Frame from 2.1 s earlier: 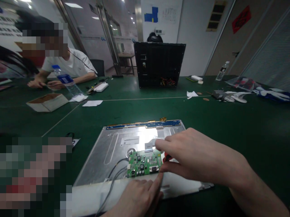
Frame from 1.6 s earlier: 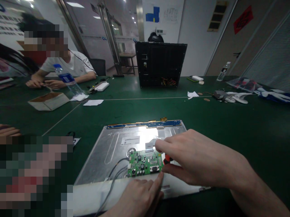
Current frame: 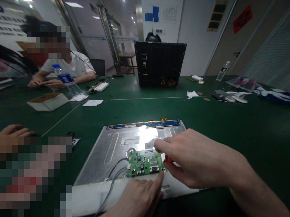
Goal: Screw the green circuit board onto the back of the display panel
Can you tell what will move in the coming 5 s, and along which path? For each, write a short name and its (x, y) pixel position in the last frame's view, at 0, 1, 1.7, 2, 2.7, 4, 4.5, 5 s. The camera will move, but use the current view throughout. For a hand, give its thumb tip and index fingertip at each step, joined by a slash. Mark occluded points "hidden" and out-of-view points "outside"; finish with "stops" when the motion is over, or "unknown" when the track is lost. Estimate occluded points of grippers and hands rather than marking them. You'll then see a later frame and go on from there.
right hand: (136, 164)/(132, 161) (129, 158)/(134, 155) (135, 162)/(130, 158) (129, 164)/(132, 155) (130, 160)/(132, 152) (131, 162)/(135, 159) (131, 159)/(133, 157) (130, 158)/(133, 156)

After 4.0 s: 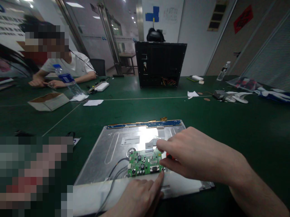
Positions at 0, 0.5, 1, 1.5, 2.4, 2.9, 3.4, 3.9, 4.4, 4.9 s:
orange-handled screwdriver: (169, 156) (168, 156) (168, 154) (168, 154) (168, 154) (166, 157) (167, 161) stops
left hand: (127, 194)/(133, 178) (127, 193)/(133, 178) (126, 194)/(133, 178) (126, 193)/(133, 178) (126, 195)/(132, 178) (126, 190)/(134, 182) (125, 174)/(134, 165) (127, 169)/(133, 166) (130, 168)/(134, 165) (130, 167)/(131, 168)
right hand: (132, 161)/(136, 159) (132, 159)/(134, 157) (131, 158)/(133, 156) (129, 160)/(132, 154) (130, 162)/(131, 155) (136, 160)/(133, 158) (145, 162)/(134, 164) (136, 169)/(131, 162) (137, 170)/(129, 165) (140, 165)/(132, 164)

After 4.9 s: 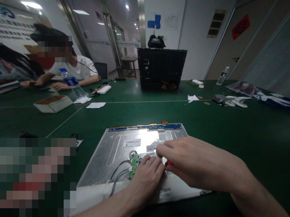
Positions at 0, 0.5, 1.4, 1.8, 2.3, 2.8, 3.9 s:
orange-handled screwdriver: (168, 163) (168, 163) (171, 161) (173, 159) (207, 136) (193, 167) (205, 152)
silver display panel: (144, 163) (144, 163) (144, 163) (144, 163) (144, 163) (146, 164) (178, 158)
green circuit board: (145, 165) (145, 165) (145, 165) (145, 165) (145, 165) (145, 165) (188, 167)
left hand: (130, 170)/(131, 171) (130, 171)/(131, 172) (130, 170)/(131, 171) (130, 172)/(131, 171) (88, 153)/(88, 146) (71, 163)/(68, 151) (107, 185)/(103, 153)
right hand: (141, 167)/(133, 166) (136, 166)/(131, 163) (143, 162)/(132, 159) (144, 161)/(137, 160) (167, 142)/(165, 138) (150, 163)/(149, 165) (158, 146)/(157, 144)

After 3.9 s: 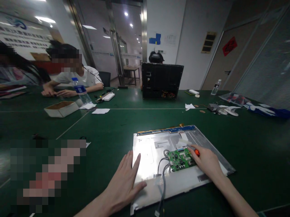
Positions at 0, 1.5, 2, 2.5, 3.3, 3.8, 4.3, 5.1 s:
orange-handled screwdriver: (197, 153) (220, 152) (221, 147) (222, 141) (217, 139) (229, 150) (223, 146) (225, 159)
silver display panel: (176, 159) (196, 145) (195, 145) (203, 143) (211, 141) (215, 141) (213, 141) (222, 138)
green circuit board: (181, 159) (199, 146) (197, 146) (207, 144) (215, 142) (220, 142) (218, 141) (227, 139)
left hand: (113, 185)/(108, 155) (150, 160)/(138, 142) (149, 160)/(138, 142) (161, 155)/(147, 140) (172, 162)/(160, 138) unknown
right hand: (158, 149)/(157, 148) (186, 153)/(186, 154) unknown

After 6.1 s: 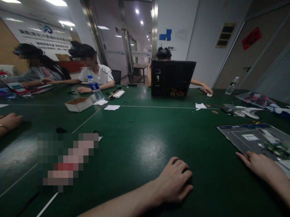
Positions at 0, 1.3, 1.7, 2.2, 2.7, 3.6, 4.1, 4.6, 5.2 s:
orange-handled screwdriver: hidden hidden (206, 187) (195, 185) (202, 168) hidden hidden (213, 178) hidden
silver display panel: (262, 143) (181, 175) (164, 179) stops
green circuit board: (276, 148) (186, 178) (169, 183) (165, 184) (165, 184) (165, 184) (165, 184) (164, 185) (163, 172)
left hand: (161, 191)/(159, 179) (128, 158)/(127, 145) (113, 162)/(115, 147) (107, 164)/(113, 160) (97, 181)/(104, 171) (111, 160)/(112, 164) (110, 158)/(114, 158) (105, 178)/(114, 177) (111, 171)/(117, 174)

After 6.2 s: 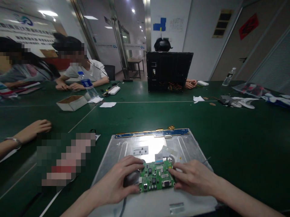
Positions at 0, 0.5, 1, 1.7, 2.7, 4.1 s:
orange-handled screwdriver: (199, 168) (206, 169) (186, 157) (189, 150) (188, 150) (160, 129)
silver display panel: (153, 172) (153, 172) (154, 171) (160, 163) stops
green circuit board: (156, 175) (157, 176) (157, 176) (162, 166) stops
left hand: (109, 189)/(115, 171) (102, 164)/(108, 154) (109, 157)/(111, 146) (117, 151)/(118, 140) (115, 147)/(115, 149) (116, 157)/(119, 159)
right hand: (143, 187)/(137, 173) (161, 163)/(149, 149) (149, 138)/(148, 147) (155, 133)/(153, 140) (154, 133)/(153, 140) (131, 124)/(133, 122)

